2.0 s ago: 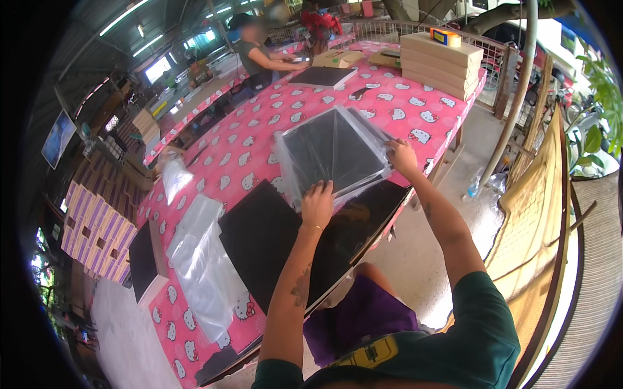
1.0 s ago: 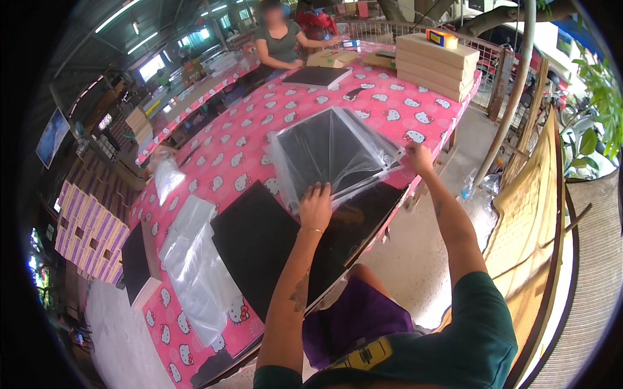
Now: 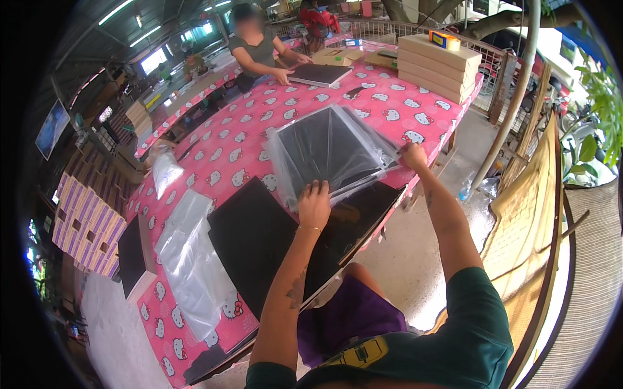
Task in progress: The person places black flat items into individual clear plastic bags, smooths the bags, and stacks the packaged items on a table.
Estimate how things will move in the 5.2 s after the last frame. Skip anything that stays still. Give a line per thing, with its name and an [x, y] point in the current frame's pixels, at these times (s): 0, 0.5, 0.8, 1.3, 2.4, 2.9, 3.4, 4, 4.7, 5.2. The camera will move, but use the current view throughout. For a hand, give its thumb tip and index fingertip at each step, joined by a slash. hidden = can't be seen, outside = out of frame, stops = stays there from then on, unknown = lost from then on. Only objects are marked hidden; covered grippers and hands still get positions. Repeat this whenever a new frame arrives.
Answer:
black board in clear plastic bag: [330, 151] [334, 149] [328, 153] [332, 143] [342, 160] [348, 157] stops
clear plastic bag: [193, 265] [193, 265] [193, 265] [193, 265] [193, 265] [206, 279] [216, 285] [279, 284] [274, 305] [308, 286]
left hand: [326, 196]/[325, 182] [335, 189]/[328, 176] [306, 180]/[279, 177] [317, 173]/[313, 174] [230, 277]/[222, 269] [224, 295]/[227, 294] [241, 310]/[239, 308] [250, 314]/[253, 310] [207, 347]/[215, 350] [256, 322]/[276, 322]
right hand: [402, 151]/[404, 148] [394, 140]/[400, 136] [376, 143]/[390, 137] [377, 142]/[393, 149] [374, 168]/[372, 157] [243, 310]/[239, 310] [255, 291]/[250, 297] [293, 281]/[280, 271] [316, 269]/[313, 262] [329, 249]/[316, 258]

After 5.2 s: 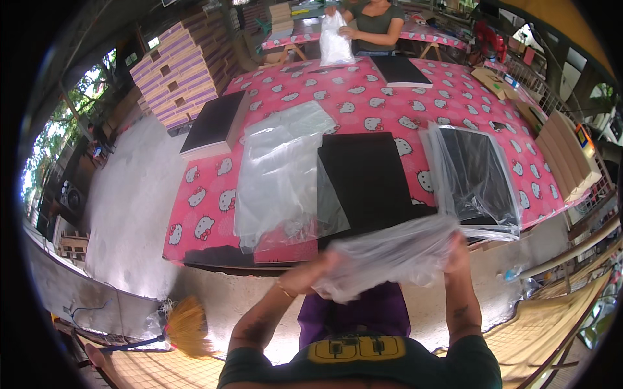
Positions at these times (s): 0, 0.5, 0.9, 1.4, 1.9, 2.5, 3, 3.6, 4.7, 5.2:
clear plastic bag: [389, 256] [397, 258] [400, 279] [370, 291] [371, 281] [372, 279] [361, 120] [365, 136] [475, 173] [474, 179]
black and white flat board: [367, 188] [367, 188] [367, 188] [367, 188] [368, 203] [369, 236] [361, 133] [365, 138] [475, 173] [474, 179]
left hand: [333, 256]/[345, 268] [347, 290]/[356, 285] [345, 304]/[350, 296] [320, 294]/[319, 285] [319, 281]/[315, 258] [256, 272]/[265, 244] [280, 159]/[286, 146] [316, 183]/[315, 179] [284, 201]/[276, 194] [339, 201]/[341, 197]
right hand: [449, 238]/[430, 238] [446, 232]/[432, 237] [479, 259]/[456, 264] [425, 285]/[419, 275] [421, 271]/[425, 247] [461, 282]/[465, 245] [441, 157]/[432, 148] [408, 196]/[410, 195] [505, 207]/[504, 205] [380, 236]/[382, 213]

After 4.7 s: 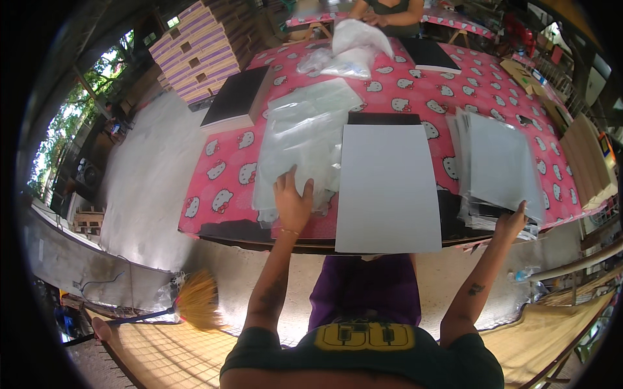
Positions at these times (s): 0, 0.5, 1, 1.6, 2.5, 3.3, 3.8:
clear plastic bag: [300, 154] [304, 166] [350, 188] [369, 247] [392, 235] [389, 253] [375, 245]
left hand: [304, 176]/[296, 170] [362, 180]/[364, 175] [364, 198]/[360, 197] [375, 231]/[381, 227] [355, 218]/[361, 215] [336, 267]/[349, 261] [316, 245]/[333, 230]
right hand: [525, 202]/[525, 200] [401, 219]/[404, 195] [400, 210]/[396, 209] [394, 258]/[387, 249] [436, 258]/[428, 249] [455, 236]/[443, 233] [454, 260]/[445, 255]

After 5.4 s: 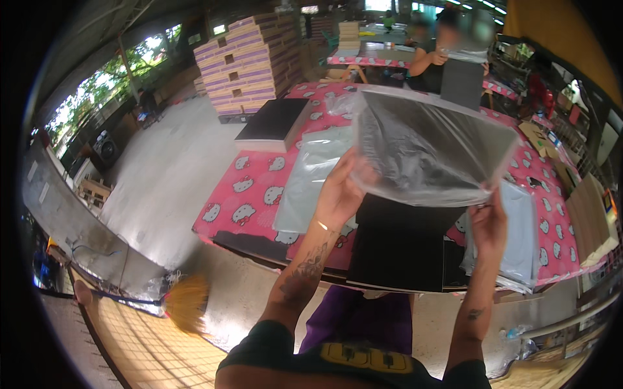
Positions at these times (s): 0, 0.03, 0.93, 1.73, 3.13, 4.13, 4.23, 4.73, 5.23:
clear plastic bag: [428, 148] [430, 148] [420, 142] [507, 225] stops
black and white flat board: [428, 151] [429, 151] [415, 144] [506, 225] stops
clear plastic bag: [308, 183] [308, 183] [308, 183] [308, 183] [360, 191] [410, 241] [416, 239] [414, 260] [436, 262]
left hand: [348, 162]/[356, 150] [349, 164]/[357, 152] [378, 187]/[378, 176] [339, 218]/[338, 213] [381, 232]/[376, 231] [389, 256]/[393, 253] [385, 239]/[385, 233] [372, 252]/[365, 253] [385, 285]/[379, 288]
right hand: [499, 196]/[493, 183] [494, 196]/[487, 185] [471, 241]/[464, 235] [527, 260]/[527, 259] [384, 241]/[376, 239] [397, 284]/[395, 272] [432, 249]/[438, 241] [473, 260]/[464, 256] [479, 254]/[473, 254]

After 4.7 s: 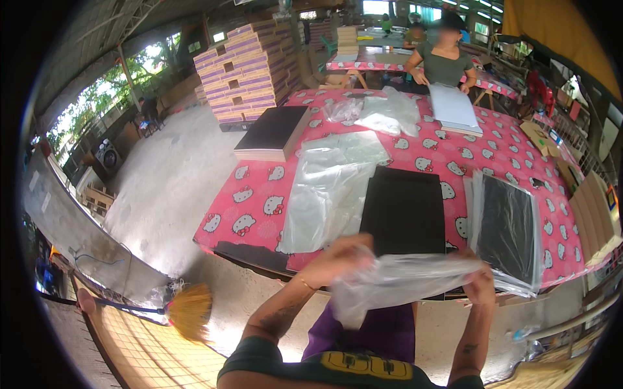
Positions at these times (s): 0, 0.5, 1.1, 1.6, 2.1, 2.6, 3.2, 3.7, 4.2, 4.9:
clear plastic bag: [404, 280] [431, 278] [375, 276] [405, 288] [422, 300] [395, 302] [396, 305] [425, 197] [421, 172] [385, 147]
black and white flat board: [403, 226] [403, 226] [403, 226] [403, 226] [403, 226] [403, 226] [400, 241] [426, 188] [421, 172] [384, 147]
left hand: [370, 263]/[363, 264] [384, 294]/[379, 297] [331, 237]/[347, 234] [366, 275]/[370, 276] [355, 314]/[370, 306] [348, 296]/[351, 285] [344, 295]/[347, 286] [322, 189]/[329, 160] [340, 217]/[346, 212] [331, 196]/[338, 194]
right hand: [474, 268]/[465, 264] [481, 261]/[475, 261] [426, 314]/[419, 310] [457, 307]/[444, 305] [475, 306]/[460, 294] [446, 307]/[447, 291] [448, 306]/[451, 296] [511, 220]/[503, 194] [461, 236]/[457, 229] [460, 240]/[453, 245]

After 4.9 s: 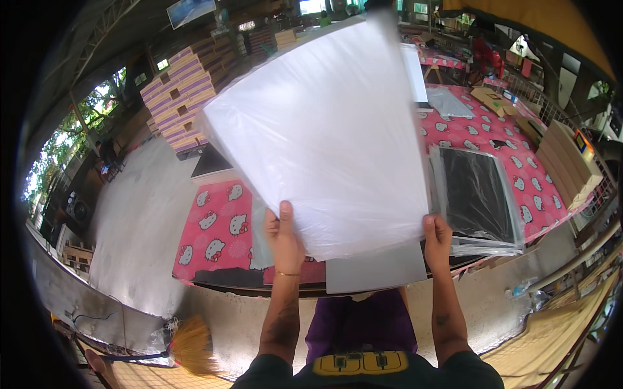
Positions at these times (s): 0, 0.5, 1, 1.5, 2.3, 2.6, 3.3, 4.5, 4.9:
clear plastic bag: [326, 146] [366, 152] [405, 153] [477, 185] [482, 200] stops
black and white flat board: [326, 146] [366, 152] [406, 153] [477, 185] [482, 200] stops
clear plastic bag: [287, 199] [287, 199] [287, 199] [287, 199] [305, 202] [326, 214] [367, 263] [372, 263] [389, 292]
left hand: [285, 205]/[292, 201] [338, 221]/[348, 221] [339, 253]/[342, 252] [284, 233]/[272, 224] [334, 241]/[336, 241] [356, 252]/[349, 237] [341, 261]/[346, 259] [321, 268]/[313, 251] [337, 280]/[340, 278]
right hand: [427, 219]/[422, 225] [441, 208]/[444, 199] [467, 216]/[470, 208] [504, 234]/[505, 232] [390, 269]/[381, 259] [356, 262]/[351, 253] [387, 263]/[381, 242] [420, 269]/[430, 264] [428, 276]/[426, 278]

